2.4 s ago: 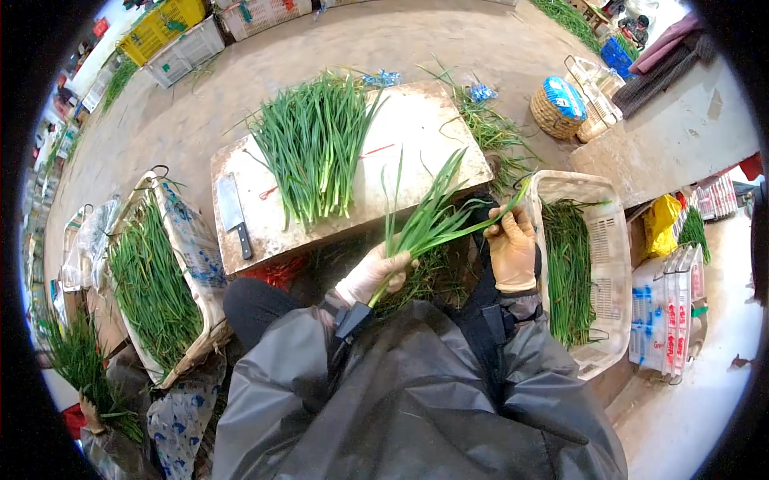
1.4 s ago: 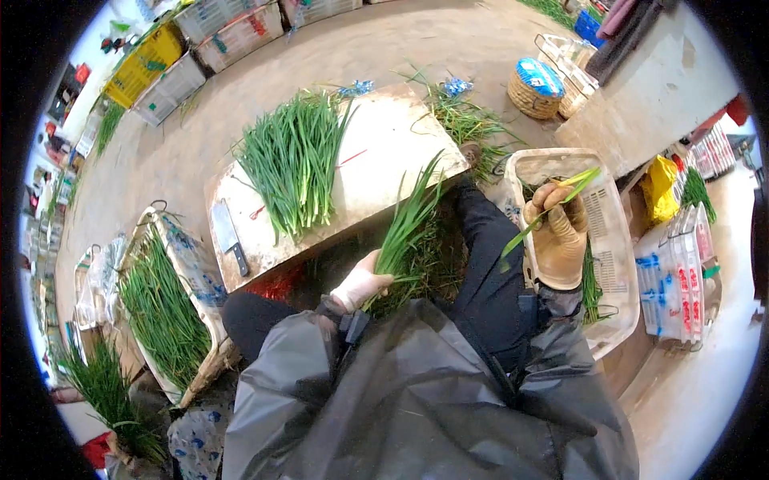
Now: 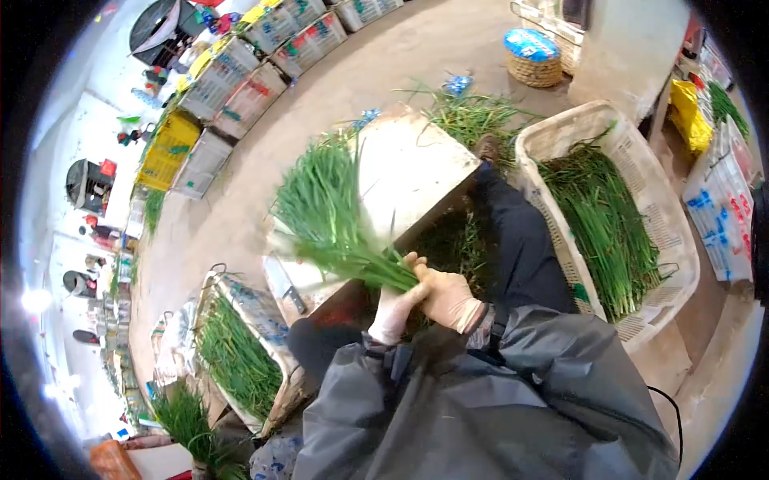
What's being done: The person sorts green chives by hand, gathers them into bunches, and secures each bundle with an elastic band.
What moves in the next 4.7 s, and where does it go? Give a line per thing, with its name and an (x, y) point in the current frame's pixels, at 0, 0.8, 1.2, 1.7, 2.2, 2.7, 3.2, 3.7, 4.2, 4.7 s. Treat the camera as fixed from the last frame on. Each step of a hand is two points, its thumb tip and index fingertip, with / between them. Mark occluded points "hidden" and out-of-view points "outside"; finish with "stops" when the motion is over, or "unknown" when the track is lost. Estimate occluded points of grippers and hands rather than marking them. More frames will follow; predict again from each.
small bunch of green chives: (367, 264) (341, 259) (341, 243) (365, 243) (386, 239) (396, 246) (402, 246) (403, 251) (379, 241) (392, 236)
left hand: (428, 284)/(415, 256) (357, 260)/(374, 250) (339, 245)/(375, 251) (387, 252)/(412, 263) (408, 261)/(428, 265) (404, 254)/(423, 267) (413, 258)/(419, 276) (412, 260)/(421, 270) (398, 257)/(408, 262) (418, 261)/(418, 269)
right hand: (419, 289)/(417, 273) (402, 301)/(409, 267) (381, 222)/(379, 210) (364, 229)/(362, 195) (386, 223)/(393, 217) (405, 212)/(403, 174) (455, 184)/(435, 147) (435, 203)/(434, 185) (423, 225)/(424, 212) (395, 198)/(388, 181)

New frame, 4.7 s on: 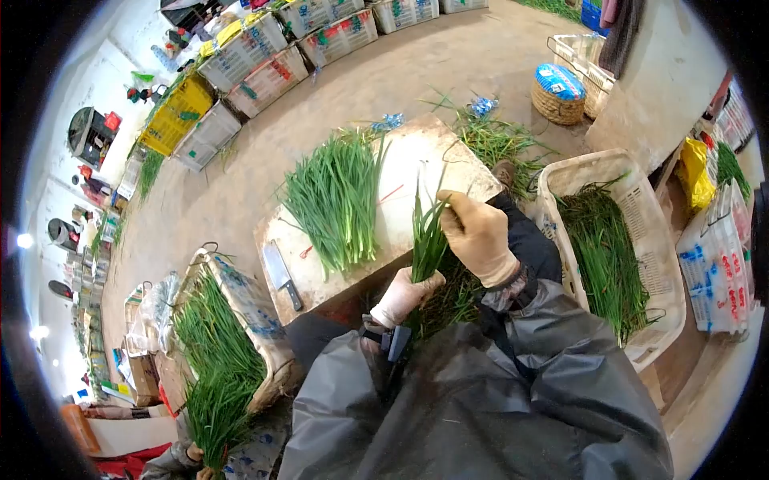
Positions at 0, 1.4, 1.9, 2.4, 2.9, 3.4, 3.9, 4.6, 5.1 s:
small bunch of green chives: (427, 248) (417, 253) (318, 261) (316, 216) (354, 156) (339, 163) (338, 181) (326, 206) hidden
left hand: (443, 276)/(440, 284) (431, 288)/(428, 281) (323, 252)/(326, 246) (271, 223)/(285, 218) (319, 226)/(316, 218) (322, 229)/(324, 225) (318, 226)/(319, 225) (270, 226)/(271, 226) (315, 268)/(310, 264)
right hand: (444, 212)/(441, 193) (449, 261)/(451, 259) (394, 323)/(392, 279) (335, 255)/(334, 248) (352, 173)/(354, 175) (339, 180)/(341, 180) (340, 203)/(341, 200) (329, 227)/(339, 209) (323, 226)/(342, 210)

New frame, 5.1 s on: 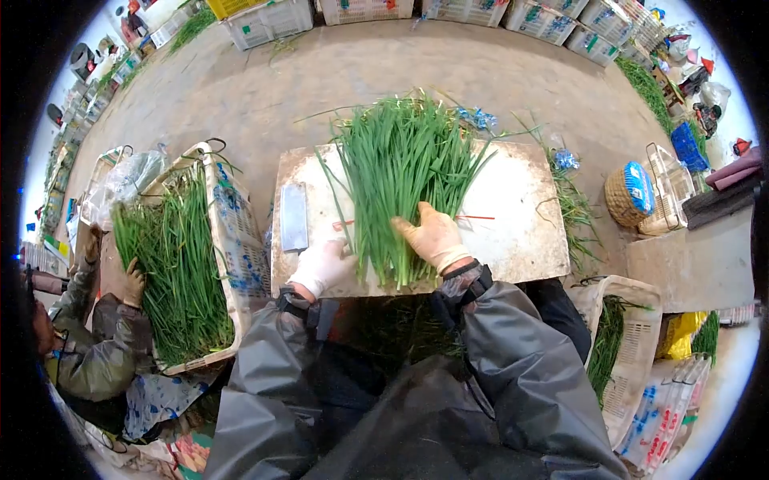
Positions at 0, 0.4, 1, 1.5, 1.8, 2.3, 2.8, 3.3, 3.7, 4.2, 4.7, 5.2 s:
large bundle of green chives: (399, 190) (402, 188) (410, 187) (411, 185) (412, 186) (414, 187) (412, 186) (398, 183) (400, 183) (397, 178) (399, 175) (399, 167)
left hand: (354, 259)/(344, 245) (380, 223)/(370, 224) (408, 228)/(365, 200) (398, 222)/(364, 201) (404, 220)/(367, 200) (410, 219)/(367, 199) (413, 219)/(369, 198) (424, 219)/(373, 192) (422, 230)/(371, 190) (417, 227)/(370, 189) (408, 232)/(369, 185) (411, 234)/(369, 188)
right hand: (395, 220)/(421, 208) (411, 213)/(421, 188) (441, 206)/(439, 208) (410, 242)/(425, 250) (409, 258)/(425, 264) (433, 227)/(439, 226) (477, 351)/(476, 337) (414, 220)/(415, 207) (422, 220)/(415, 211) (414, 240)/(412, 234) (435, 188)/(439, 196) (442, 187)/(447, 190)

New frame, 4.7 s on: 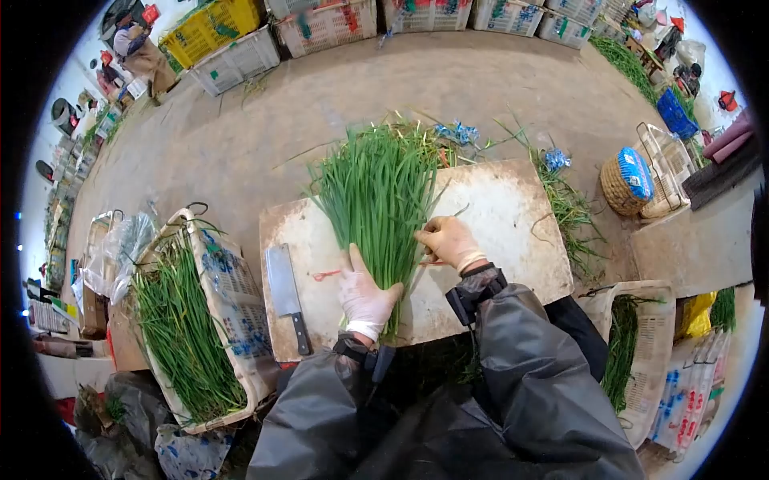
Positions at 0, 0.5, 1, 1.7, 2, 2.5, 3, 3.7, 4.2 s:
large bundle of green chives: (380, 222) (375, 214) (382, 220) (401, 234) stops
left hand: (396, 286)/(348, 245) (399, 289)/(348, 247) (398, 289)/(352, 245) (405, 313)/(365, 264) stops
right hand: (418, 236)/(424, 242) (426, 230)/(432, 231) (447, 200)/(467, 184) (507, 173)/(513, 170) (437, 192)/(439, 175) (443, 202)/(441, 179) (477, 215)/(476, 182) (467, 220)/(468, 202) (445, 249)/(446, 242)

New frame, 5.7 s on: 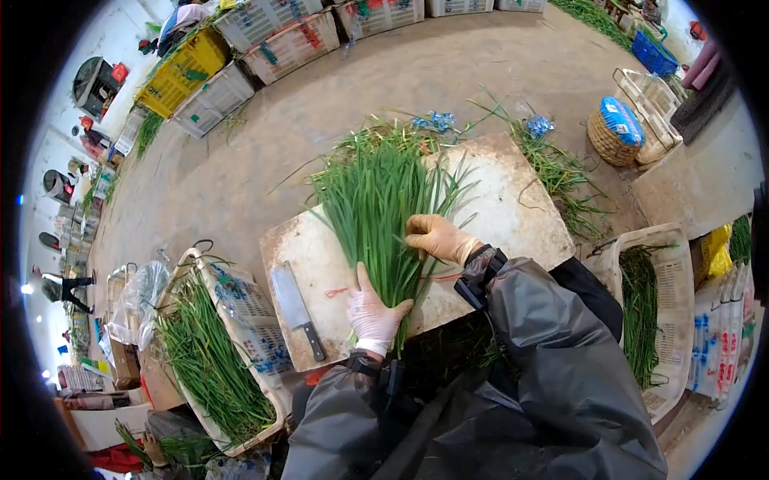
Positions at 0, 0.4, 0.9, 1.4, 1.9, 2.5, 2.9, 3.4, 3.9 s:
right hand: (406, 238)/(406, 238) (444, 192)/(449, 180) (387, 223)/(402, 211) (390, 224)/(392, 222) (388, 222)/(392, 222) (395, 227)/(397, 218) (494, 143)/(505, 141) (434, 243)/(437, 234) (479, 207)/(482, 207)

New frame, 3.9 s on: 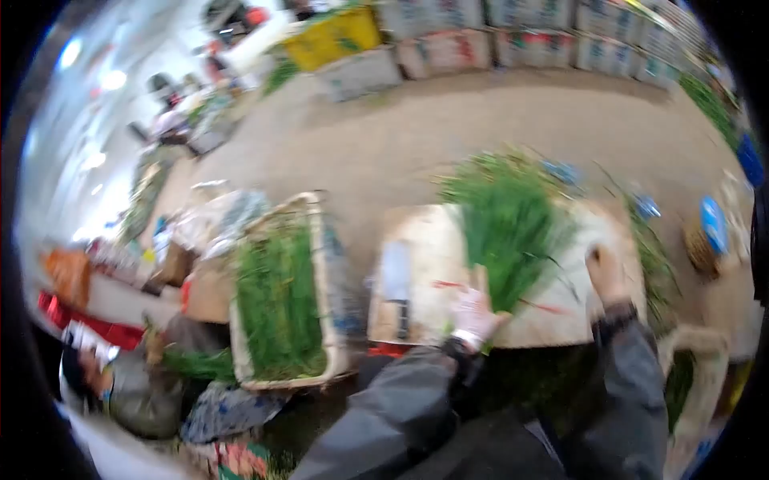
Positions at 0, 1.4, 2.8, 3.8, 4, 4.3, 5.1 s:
large bundle of green chives: (505, 246) (517, 283) stops
red elastic band: (544, 307) (530, 322) (527, 312) (523, 325) (522, 329) (520, 327) (516, 325)
left hand: (503, 317)/(475, 267) (500, 327)/(485, 296) (469, 310)/(464, 309) (499, 325)/(505, 310) (497, 328)/(503, 310) (499, 327)/(503, 311) (513, 319)/(511, 321)
right hand: (590, 257)/(591, 258) (536, 315)/(527, 316) (527, 316)/(526, 313) (528, 333)/(530, 330) (530, 336)/(531, 333) (526, 335)/(528, 330) (517, 326)/(522, 322)

